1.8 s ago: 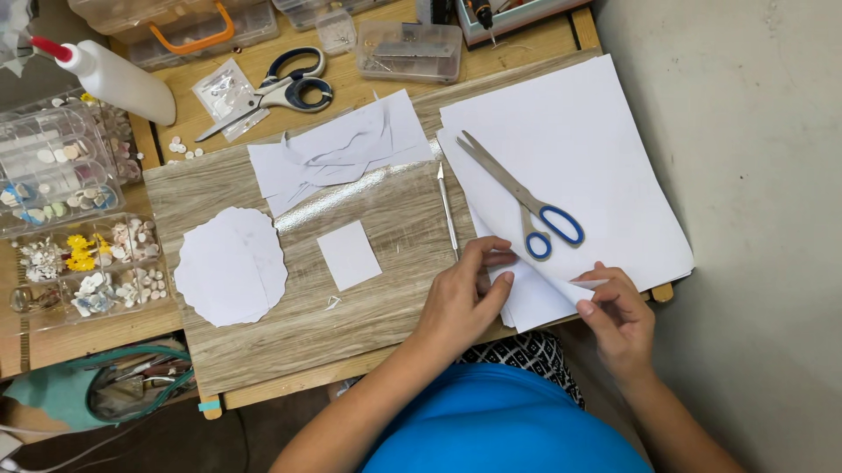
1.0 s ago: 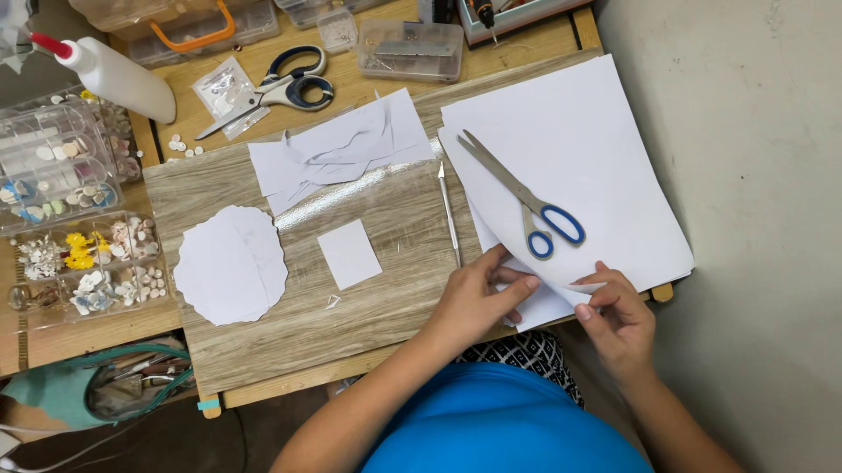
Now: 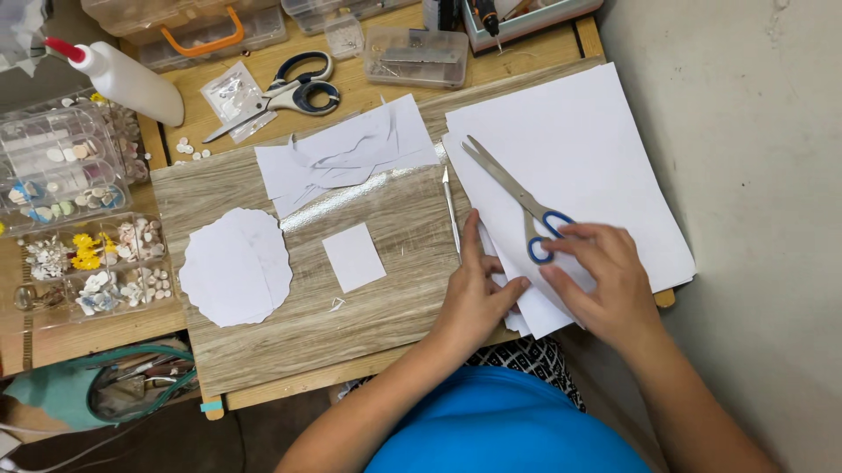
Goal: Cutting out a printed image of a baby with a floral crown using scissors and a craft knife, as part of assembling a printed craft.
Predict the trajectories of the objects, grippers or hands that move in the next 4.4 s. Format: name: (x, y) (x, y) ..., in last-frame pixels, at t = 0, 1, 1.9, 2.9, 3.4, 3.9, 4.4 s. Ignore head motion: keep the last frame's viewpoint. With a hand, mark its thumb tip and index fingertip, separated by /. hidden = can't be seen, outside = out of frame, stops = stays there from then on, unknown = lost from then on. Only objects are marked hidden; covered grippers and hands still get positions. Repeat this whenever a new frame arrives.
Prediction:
blue-handled scissors: (529, 204) (525, 225) (599, 208) (661, 203) (561, 246) (621, 237) (632, 227)
left hand: (517, 282)/(468, 217) (507, 274)/(477, 248) (506, 276)/(507, 241) (496, 273)/(509, 246) (508, 267)/(502, 229) (530, 277)/(530, 236) (552, 313)/(593, 294)
right hand: (541, 271)/(544, 248) (488, 250)/(510, 219) (568, 223)/(567, 224) (610, 213)/(612, 213) (539, 245)/(540, 235) (575, 226)/(573, 222) (614, 228)/(623, 249)

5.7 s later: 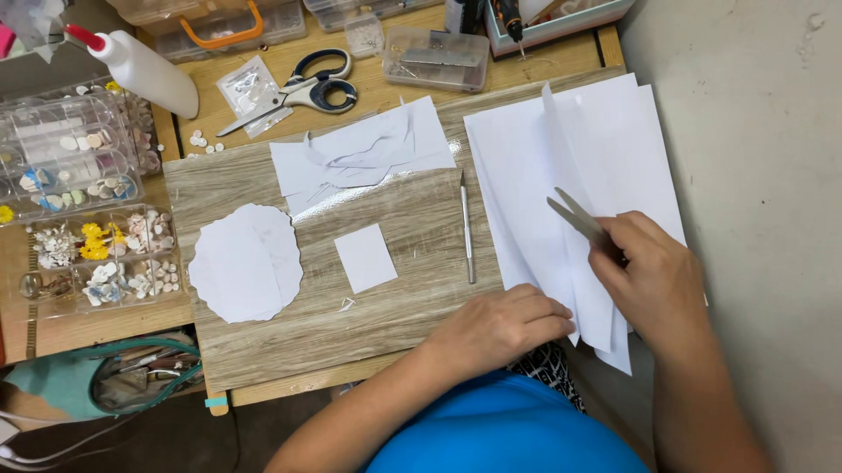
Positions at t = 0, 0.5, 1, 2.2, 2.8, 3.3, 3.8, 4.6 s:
blue-handled scissors: (600, 238) (581, 247) (582, 242) (615, 231) (673, 202) (585, 301) (547, 267) (569, 259)
sheet printed with baby in floral crown: hidden (531, 215) (531, 215) hidden hidden hidden hidden (512, 226)
stack of white paper sheets: (588, 210) (589, 211) (590, 210) (586, 217) (566, 212) (580, 212) (593, 209) (593, 208)
left hand: (548, 324)/(565, 322) (569, 322)/(574, 325) (543, 307)/(556, 292) (554, 269)/(548, 224) (505, 241)/(517, 208) (512, 247)/(509, 202) (496, 245)/(483, 196) (534, 344)/(542, 278)
right hand: (608, 247)/(595, 231) (553, 257)/(570, 239) (570, 253)/(578, 191) (601, 229)/(597, 218) (664, 192)/(662, 171) (531, 330)/(554, 250) (523, 276)/(541, 251) (554, 262)/(561, 263)

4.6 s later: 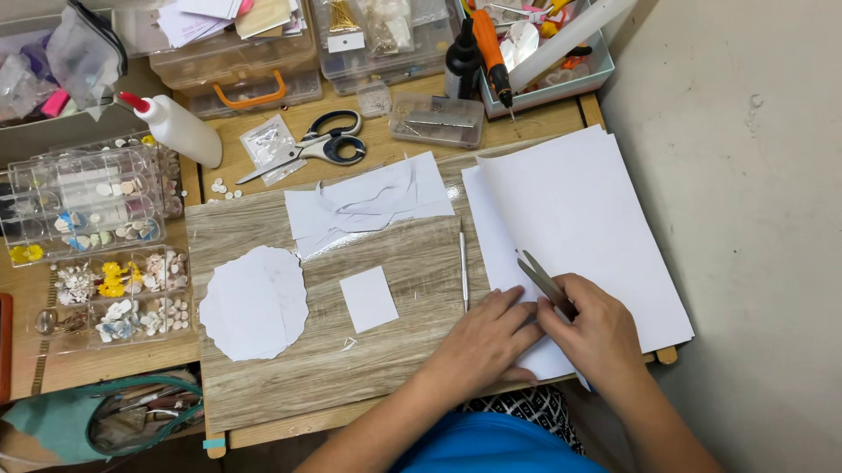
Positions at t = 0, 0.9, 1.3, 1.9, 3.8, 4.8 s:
blue-handled scissors: (560, 301) (579, 298) (528, 299) (515, 269) hidden (479, 284)
sheet printed with baby in floral crown: (507, 269) (519, 311) (348, 227) (262, 335) (426, 354) (410, 309)
silver craft knife: (464, 269) (464, 269) (464, 269) (464, 269) hidden (411, 365)
small white paper square: (368, 300) (368, 300) (368, 300) (368, 300) (643, 199) (408, 327)
left hand: (530, 385)/(536, 319) (434, 315)/(449, 303) (263, 274)/(260, 259) (154, 358)/(155, 344) (328, 429)/(339, 390) (402, 384)/(405, 354)
right hand: (546, 303)/(554, 305) (575, 306)/(575, 302) (532, 309)/(528, 290) (502, 277)/(508, 248) (670, 227)/(681, 188) (428, 347)/(423, 343)

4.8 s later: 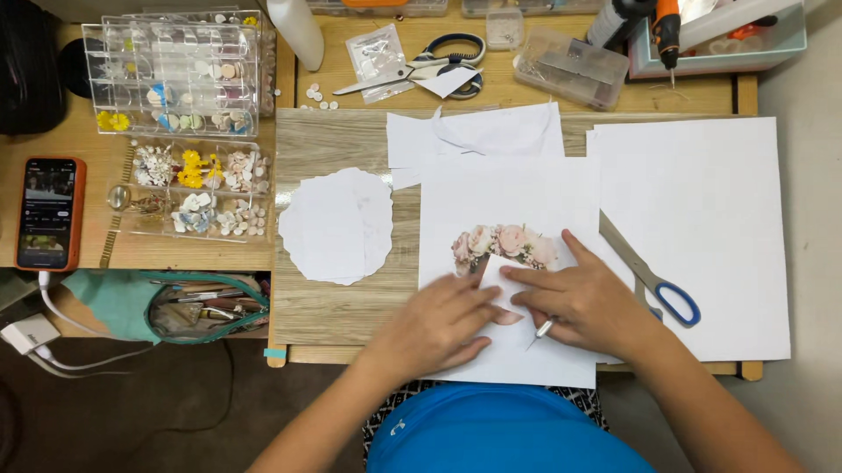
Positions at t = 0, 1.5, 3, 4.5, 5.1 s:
sheet printed with baby in floral crown: (508, 267) (489, 275) stops
silver craft knife: (546, 327) (563, 281) (423, 229) (453, 224) (477, 222)
small white paper square: (507, 285) (490, 299) stops
left hand: (490, 341)/(496, 311) (454, 302)/(467, 268) unknown
right hand: (526, 310)/(517, 304) (546, 285)/(553, 252) (444, 243)/(428, 237) (484, 233)/(467, 230) (506, 234)/(490, 229)

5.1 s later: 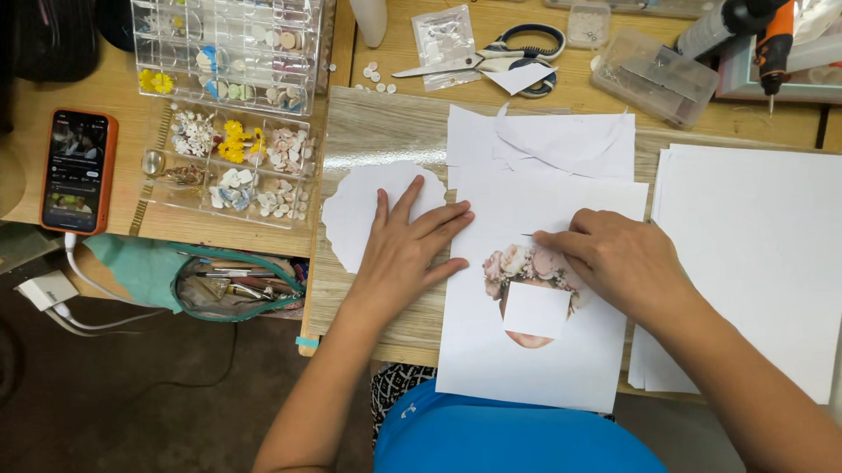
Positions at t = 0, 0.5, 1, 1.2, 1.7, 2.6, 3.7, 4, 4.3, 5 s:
silver craft knife: (547, 238) (574, 242) (606, 253) (617, 257) (640, 270) (681, 282) (687, 198) (668, 208) (663, 202) (658, 192)
left hand: (466, 263)/(469, 216) (467, 262)/(472, 213) (468, 262)/(474, 213) (468, 261)/(474, 214) (467, 263)/(476, 214) (469, 263)/(477, 216) (555, 342)/(568, 285) (583, 347)/(597, 284) (590, 342)/(607, 284) (588, 342)/(605, 283)
right hand: (568, 249)/(549, 242) (591, 253)/(567, 239) (625, 266)/(600, 252) (634, 274)/(610, 257) (655, 286)/(632, 267) (688, 295)/(664, 275) (642, 200)/(661, 204) (626, 208)/(675, 238) (623, 202)/(659, 233) (617, 197)/(622, 199)

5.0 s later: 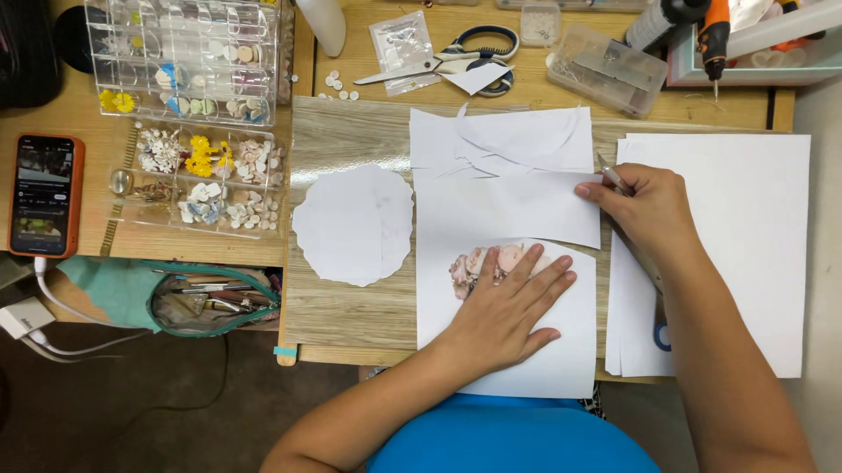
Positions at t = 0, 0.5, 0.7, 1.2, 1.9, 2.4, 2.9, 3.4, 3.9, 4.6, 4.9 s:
silver craft knife: (617, 181) (614, 176) (613, 173) (591, 158) (446, 248) (444, 245) (464, 243) (488, 238) (509, 238) (537, 237) (548, 236)
left hand: (561, 333)/(572, 273) (563, 333)/(574, 272) (561, 333)/(572, 273) (544, 320)/(561, 282) (429, 268)/(422, 223) stops
right hand: (579, 189)/(584, 190) (576, 182)/(610, 204) (576, 180)/(620, 203) (599, 172)/(592, 140) (457, 248)/(448, 244) (456, 252)/(448, 246) (476, 252)/(466, 247) (501, 247)/(489, 240) (527, 248)/(511, 240) (544, 246)/(529, 235) (557, 247)/(541, 239)

